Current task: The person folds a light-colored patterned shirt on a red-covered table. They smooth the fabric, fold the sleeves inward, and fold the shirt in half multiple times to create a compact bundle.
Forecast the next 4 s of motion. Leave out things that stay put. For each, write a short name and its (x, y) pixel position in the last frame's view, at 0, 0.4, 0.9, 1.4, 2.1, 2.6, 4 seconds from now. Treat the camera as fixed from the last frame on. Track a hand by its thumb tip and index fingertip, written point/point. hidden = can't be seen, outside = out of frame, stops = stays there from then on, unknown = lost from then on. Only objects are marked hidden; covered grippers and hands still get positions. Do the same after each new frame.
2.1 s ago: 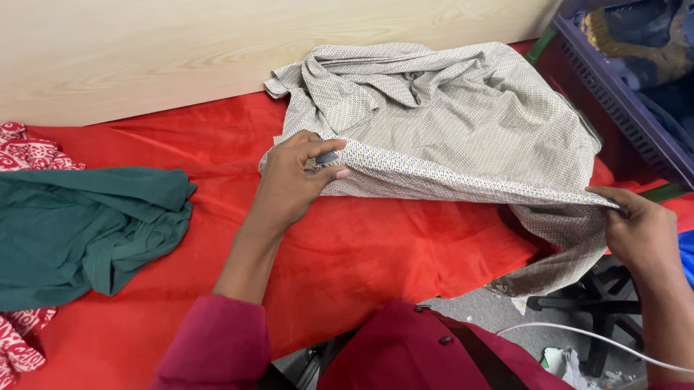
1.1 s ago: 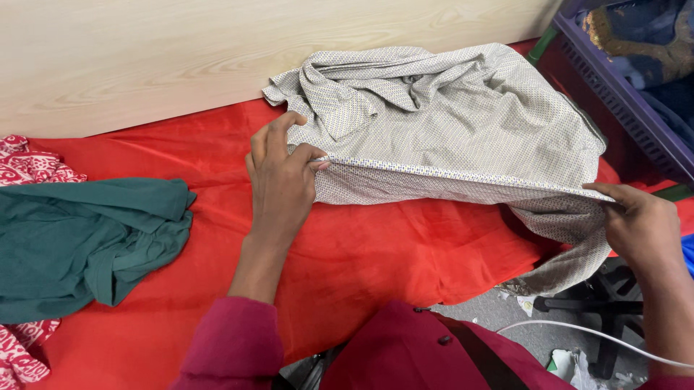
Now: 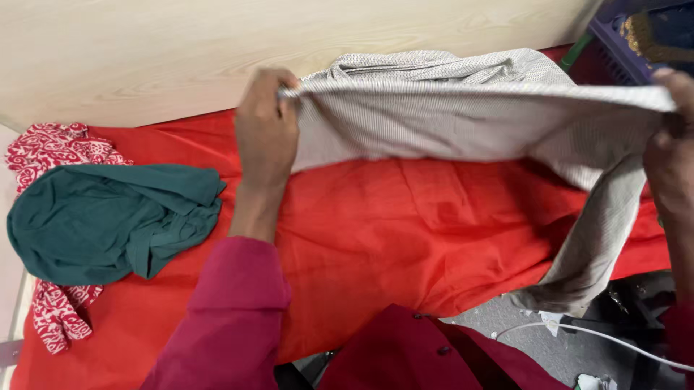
light patterned shirt: (461, 121) (452, 157) (456, 136) (462, 146) (437, 171) (445, 203) (508, 146)
left hand: (285, 106)/(289, 94) (300, 244)/(304, 233) (280, 191)/(280, 181) (289, 197)/(284, 186) (271, 284)/(273, 273) (299, 318)/(297, 308) (646, 170)/(657, 174)
right hand: (671, 123)/(659, 92) (558, 259)/(538, 239) (613, 203)/(600, 165) (573, 210)/(560, 179) (531, 283)/(493, 251) (583, 327)/(575, 287) (602, 231)/(611, 229)

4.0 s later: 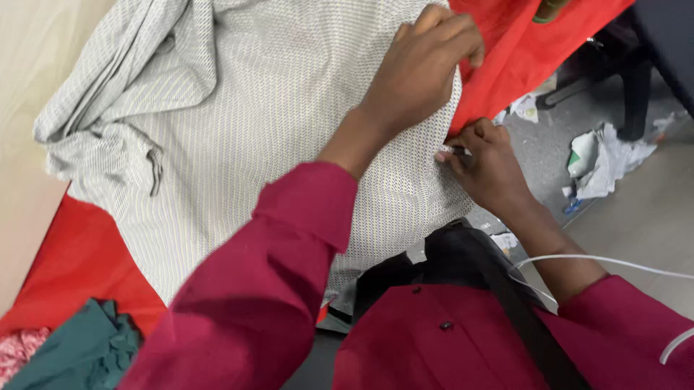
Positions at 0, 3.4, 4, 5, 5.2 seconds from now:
light patterned shirt: (271, 130) (332, 124) (257, 146) (233, 222) (220, 231)
right hand: (443, 153)/(453, 143) (434, 26)/outside (384, 55)/(395, 14) (218, 302)/(208, 265) (208, 314)/(194, 279)

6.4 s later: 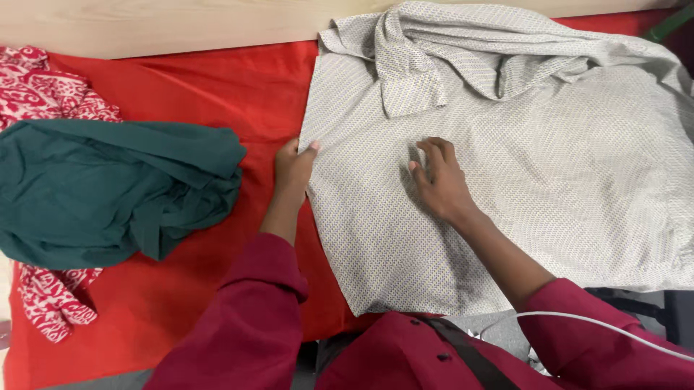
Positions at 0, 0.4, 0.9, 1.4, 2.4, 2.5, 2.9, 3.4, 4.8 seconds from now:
light patterned shirt: (493, 152) (501, 146) (484, 137) (475, 146) (504, 176) (511, 184) (530, 208) (552, 269) (534, 225)
left hand: (318, 139)/(316, 135) (321, 90)/(318, 103) (313, 78)/(309, 95) (313, 93)/(289, 96) (327, 221)/(322, 212) (318, 217)/(317, 212) (349, 277)/(336, 258) (349, 345)/(340, 330) (559, 353)/(550, 342)
right hand: (411, 162)/(420, 144) (468, 120)/(469, 113) (439, 137)/(464, 108) (466, 127)/(486, 105) (527, 212)/(543, 198) (526, 227)/(537, 211) (511, 286)/(516, 261) (528, 361)/(531, 334) (672, 334)/outside

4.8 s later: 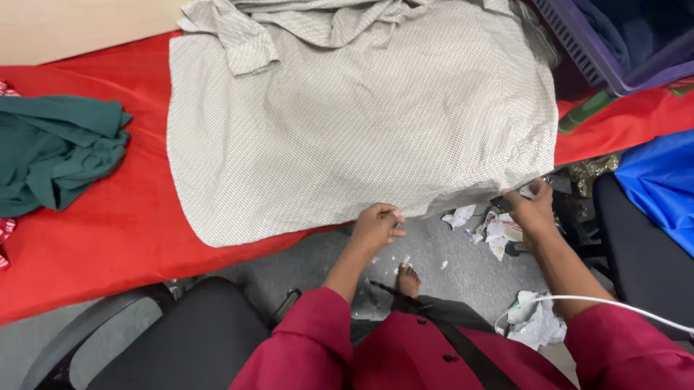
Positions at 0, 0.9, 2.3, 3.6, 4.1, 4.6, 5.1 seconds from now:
light patterned shirt: (363, 114) (362, 108) (415, 115) (446, 146) (447, 130) (415, 89) (356, 90)
left hand: (398, 215)/(398, 212) (414, 182)/(408, 181) (514, 205)/(480, 188) (588, 232)/(562, 207) (578, 182)/(551, 169) (519, 133)/(508, 90) (475, 96)/(470, 73)
right hand: (505, 191)/(534, 176) (497, 182)/(494, 176) (603, 251)/(585, 248) (607, 244)/(574, 237) (597, 196)/(635, 134) (595, 108)/(594, 92) (504, 117)/(492, 102)

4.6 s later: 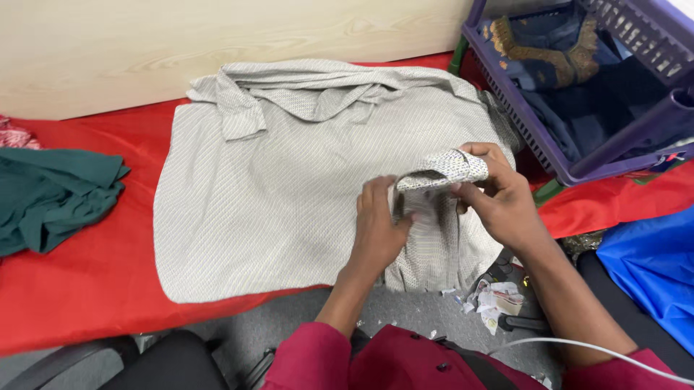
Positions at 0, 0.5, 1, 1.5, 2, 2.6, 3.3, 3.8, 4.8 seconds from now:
light patterned shirt: (325, 179) (298, 177) (305, 169) (339, 140) (339, 138) (348, 140) (335, 140) (295, 151) (215, 152)
left hand: (409, 208)/(394, 178) (385, 181)/(383, 163) (382, 242)/(371, 225) (366, 148)/(364, 150) (358, 137)/(363, 117) (426, 110)/(420, 104) (382, 141)/(382, 126) (278, 212)/(269, 188) (148, 215)/(147, 209)
right hand: (455, 190)/(453, 179) (410, 195)/(400, 184) (413, 140)/(412, 134) (390, 77)/(396, 64) (459, 135)/(464, 122) (478, 163)/(492, 163) (426, 169)/(428, 144) (337, 201)/(342, 176) (147, 215)/(148, 197)

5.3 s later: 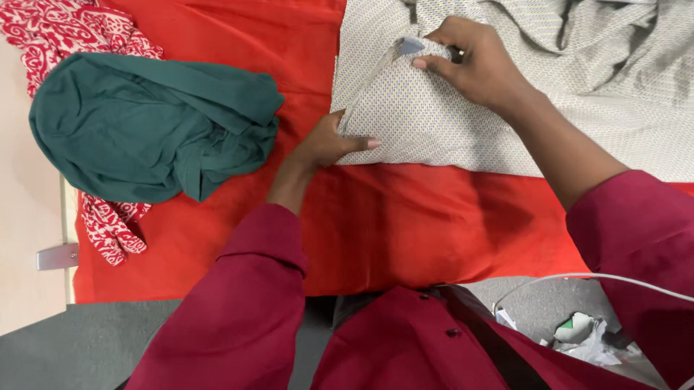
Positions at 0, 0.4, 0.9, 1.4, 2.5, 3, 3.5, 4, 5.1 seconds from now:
light patterned shirt: (531, 76) (510, 52) (511, 55) (558, 82) (602, 93) (582, 84) (606, 81) (645, 69) (667, 78)
left hand: (376, 143)/(369, 118) (368, 131)/(366, 127) (364, 121)/(360, 115) (346, 131)/(337, 134) (583, 118)/(583, 109) (673, 57)/(647, 51) outside outside outside
right hand: (415, 68)/(424, 52) (400, 46)/(416, 26) (488, 94)/(500, 84) (597, 151)/(590, 157) outside outside outside outside outside

